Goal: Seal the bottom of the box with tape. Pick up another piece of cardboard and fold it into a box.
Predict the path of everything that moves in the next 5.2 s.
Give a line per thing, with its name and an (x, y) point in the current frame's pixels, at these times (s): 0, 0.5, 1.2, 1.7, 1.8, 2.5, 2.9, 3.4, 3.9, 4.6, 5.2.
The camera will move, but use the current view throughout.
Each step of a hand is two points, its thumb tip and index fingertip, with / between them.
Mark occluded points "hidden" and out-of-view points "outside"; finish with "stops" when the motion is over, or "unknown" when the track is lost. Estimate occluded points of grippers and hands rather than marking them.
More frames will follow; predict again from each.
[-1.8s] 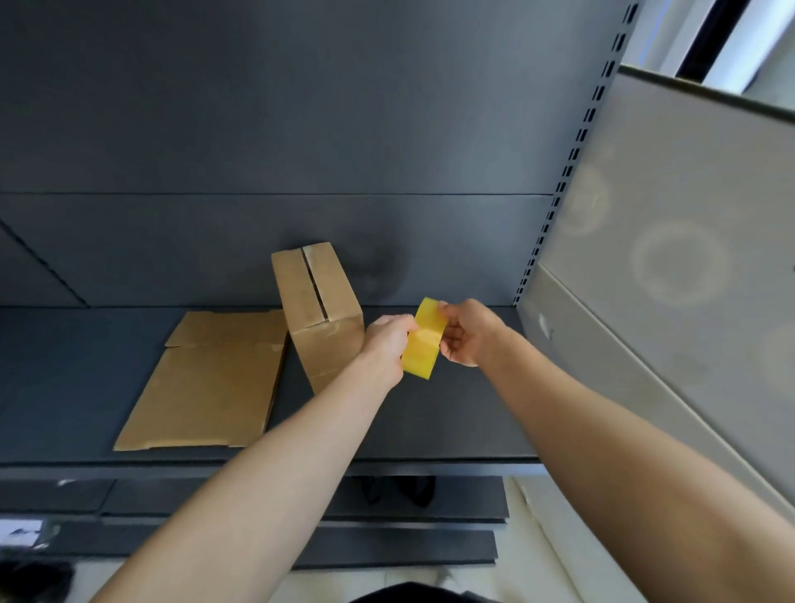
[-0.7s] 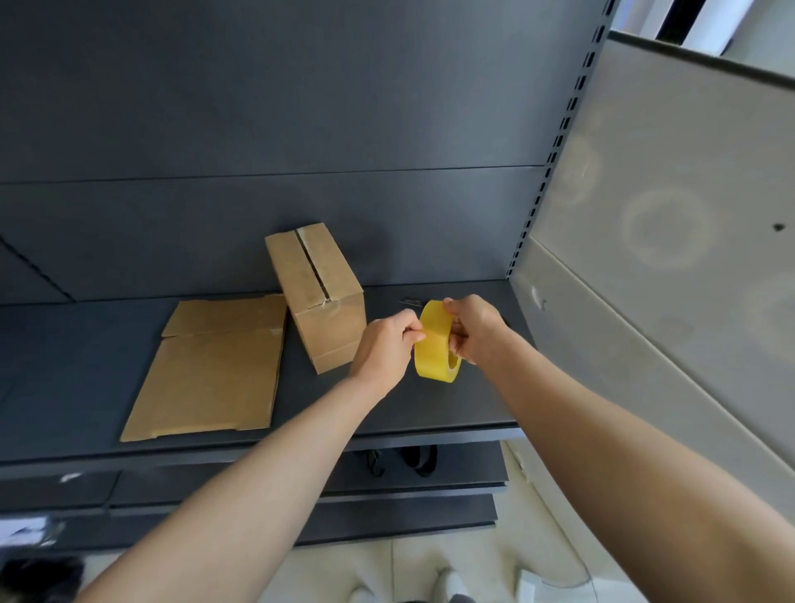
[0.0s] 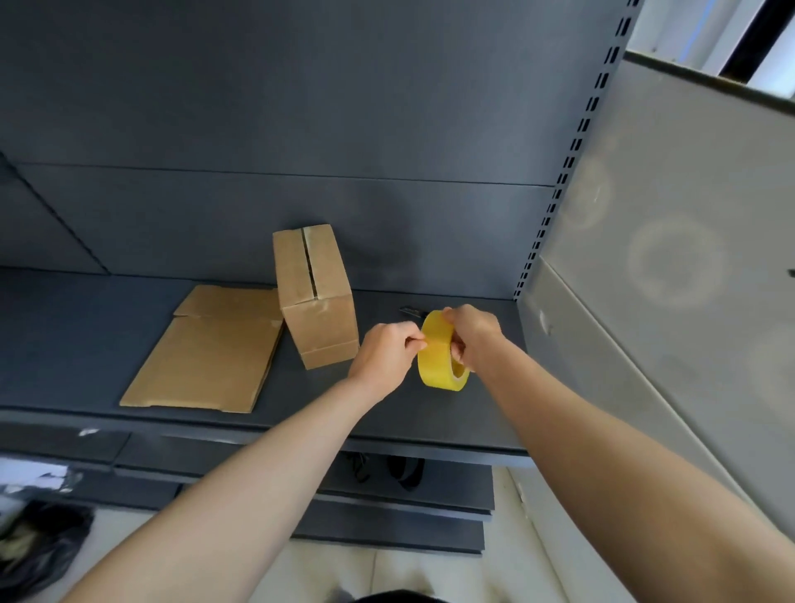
yellow tape roll: (442, 352) (447, 372) stops
brown cardboard box with taped seam: (317, 296) (317, 296) (311, 302) (330, 303) (331, 308) (337, 312) (345, 311) (337, 300) (207, 280) (82, 268) (93, 263)
left hand: (421, 341)/(423, 341) (308, 287)/(317, 280) (316, 264)/(300, 227) (327, 259)/(299, 223) (329, 266)/(302, 231) (323, 256)/(302, 266) (304, 224)/(292, 258) (260, 315)/(273, 285) (127, 303)/(145, 280) (24, 282)/(33, 265) (32, 286)/(32, 276)
right hand: (443, 314)/(447, 324) (415, 362)/(426, 359) (297, 302)/(351, 272) (344, 311)/(359, 308) (323, 301)/(357, 304) (362, 325)/(377, 308) (400, 290)/(391, 314) (384, 300)/(381, 288) (245, 240)/(250, 254) (93, 254)/(120, 262) (153, 256)/(172, 263)

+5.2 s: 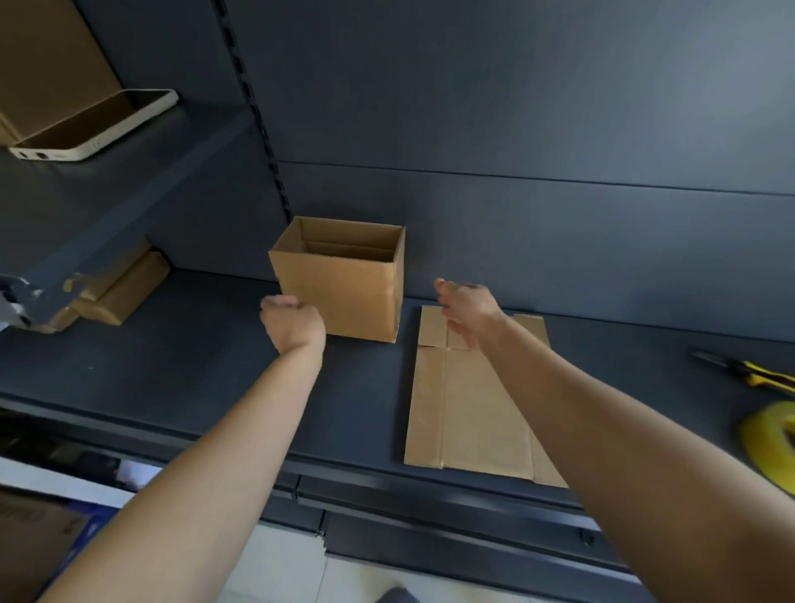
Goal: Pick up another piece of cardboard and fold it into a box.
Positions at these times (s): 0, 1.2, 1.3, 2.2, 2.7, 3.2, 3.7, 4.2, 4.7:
foldable brown cardboard box: (478, 395) (674, 375) (708, 367) (739, 410) (713, 410) (717, 397) (721, 388) (719, 382) (728, 383)
left hand: (297, 310)/(294, 297) (635, 368)/(611, 364) (673, 323)/(617, 318) (720, 311)/(656, 305) (691, 331)/(644, 309) (697, 345)/(649, 297) (713, 359)/(686, 308) (740, 354)/(695, 297) (764, 341)/(708, 308)
right hand: (433, 280)/(437, 286) (776, 350)/(756, 320) outside/(779, 309) outside outside outside outside outside outside

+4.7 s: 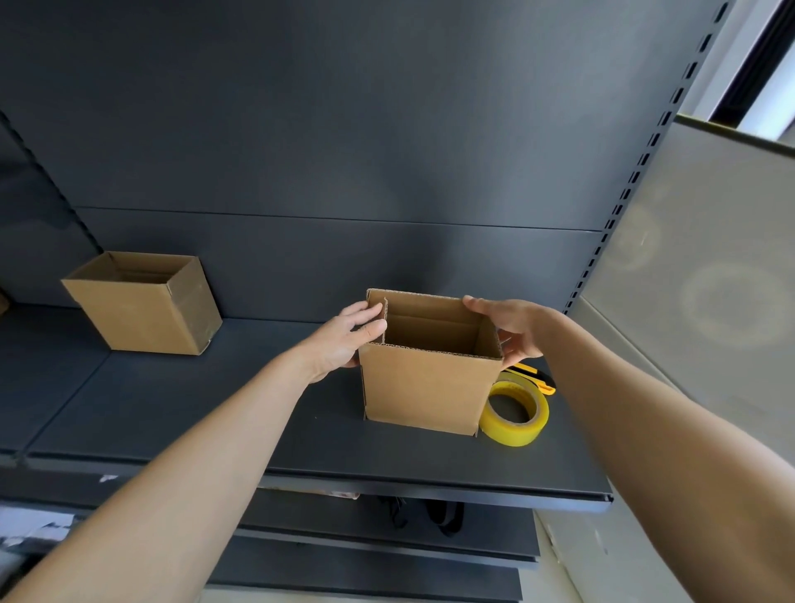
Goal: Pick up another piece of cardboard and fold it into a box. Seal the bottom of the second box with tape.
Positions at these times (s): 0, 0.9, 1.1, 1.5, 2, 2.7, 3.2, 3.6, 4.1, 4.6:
left hand: (384, 321)/(381, 304) (393, 340)/(389, 315) (391, 343)/(389, 309) (400, 340)/(395, 319) (402, 340)/(400, 328) (399, 339)/(399, 328) (397, 335)/(398, 327) (397, 337)/(398, 330) (425, 333)/(415, 344) (424, 332)/(421, 343)
right hand: (460, 304)/(469, 329) (487, 331)/(471, 332) (458, 340)/(461, 340) (460, 340)/(462, 336) (471, 300)/(468, 324) (470, 352)/(456, 329) (459, 351)/(453, 325) (461, 340)/(455, 316) (520, 394)/(504, 374) (509, 419)/(510, 409)

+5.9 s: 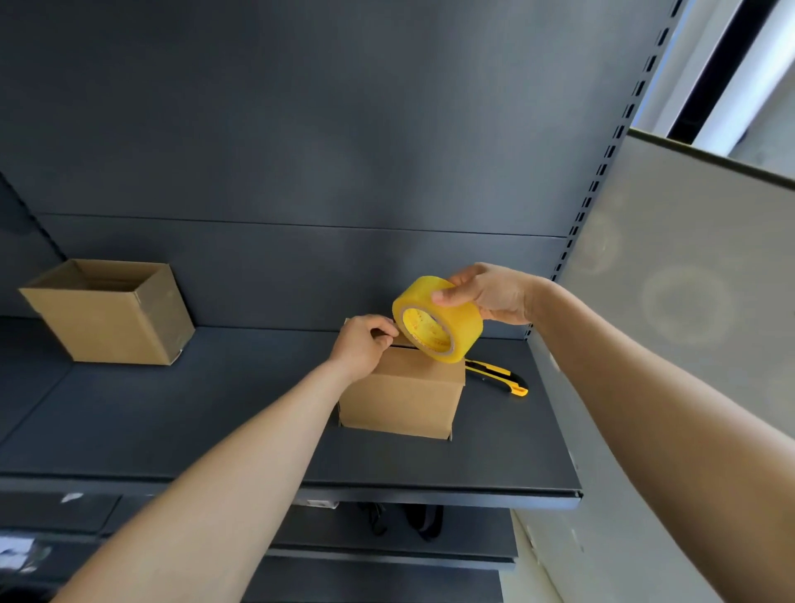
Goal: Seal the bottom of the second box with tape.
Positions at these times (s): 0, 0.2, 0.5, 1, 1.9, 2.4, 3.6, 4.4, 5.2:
yellow tape roll: (437, 320) (440, 318) (431, 312) (426, 321) (443, 322) (415, 294) (435, 310) (433, 311) (439, 315)
left hand: (385, 336)/(397, 335) (389, 336)/(401, 335) (396, 340)/(403, 338) (394, 339)/(402, 339) (428, 335)/(415, 306) (406, 293)/(388, 282) (434, 333)/(410, 298) (428, 322)/(419, 298) (417, 328)/(426, 307)
right hand: (427, 300)/(427, 306) (417, 275)/(427, 291) (415, 305)/(415, 313) (412, 327)/(406, 317) (409, 303)/(439, 316) (423, 258)/(421, 270) (469, 305)/(449, 301) (465, 308)/(449, 305) (470, 316)/(461, 310)

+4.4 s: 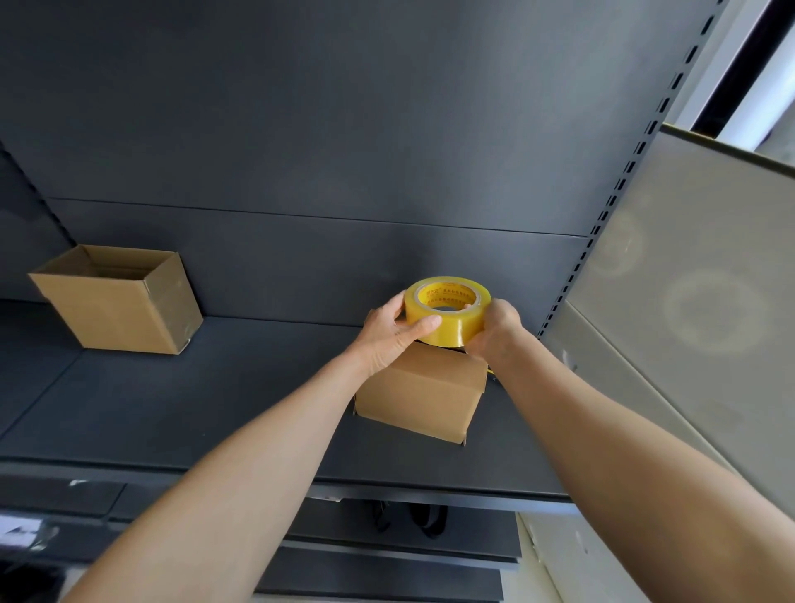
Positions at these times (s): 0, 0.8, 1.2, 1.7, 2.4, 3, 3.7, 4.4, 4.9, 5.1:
yellow tape roll: (448, 310) (454, 315) (463, 305) (453, 323) (459, 328) (472, 341) (486, 351) (527, 318) (549, 292) (549, 288)
foldable brown cardboard box: (420, 384) (424, 388) (422, 387) (420, 388) (419, 386) (424, 350) stops
left hand: (445, 322)/(434, 296) (431, 327)/(440, 305) (444, 338)/(440, 314) (407, 312)/(433, 307) (439, 289)/(447, 302) (437, 327)/(445, 314) (457, 326)/(461, 322) (499, 300)/(509, 293) (512, 276)/(534, 265) (507, 277)/(532, 259)
right hand: (480, 307)/(464, 303) (485, 316)/(475, 309) (493, 287)/(494, 291) (475, 312)/(468, 315) (450, 304)/(449, 312) (493, 385)/(466, 354) (469, 370)/(484, 371) (499, 338)/(516, 342) (512, 323)/(527, 327) (508, 320)/(522, 323)

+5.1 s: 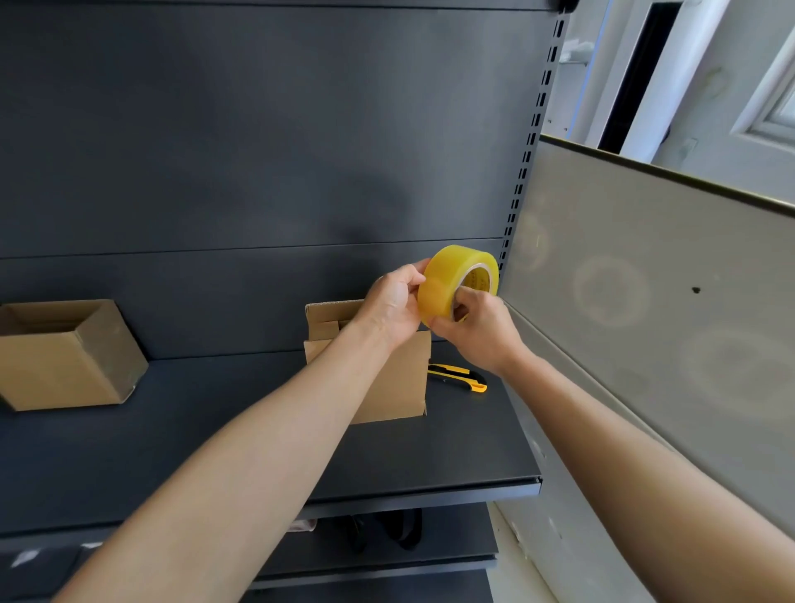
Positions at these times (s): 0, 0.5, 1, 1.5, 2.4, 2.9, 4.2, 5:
yellow tape roll: (458, 286) (454, 276) (449, 276) (450, 272) (441, 281) (442, 280) (451, 277) (427, 267)
left hand: (422, 281)/(441, 262) (416, 270)/(438, 252) (412, 271)/(430, 254) (409, 274)/(419, 244) (401, 260)/(402, 270) (404, 264)/(406, 252) (415, 262)/(412, 271) (371, 326)/(356, 296)
right hand: (428, 319)/(441, 321) (423, 313)/(439, 312) (417, 313)/(433, 311) (425, 295)/(439, 298) (424, 302)/(449, 302) (428, 291)/(453, 295) (432, 288)/(452, 294) (424, 254)/(426, 263)

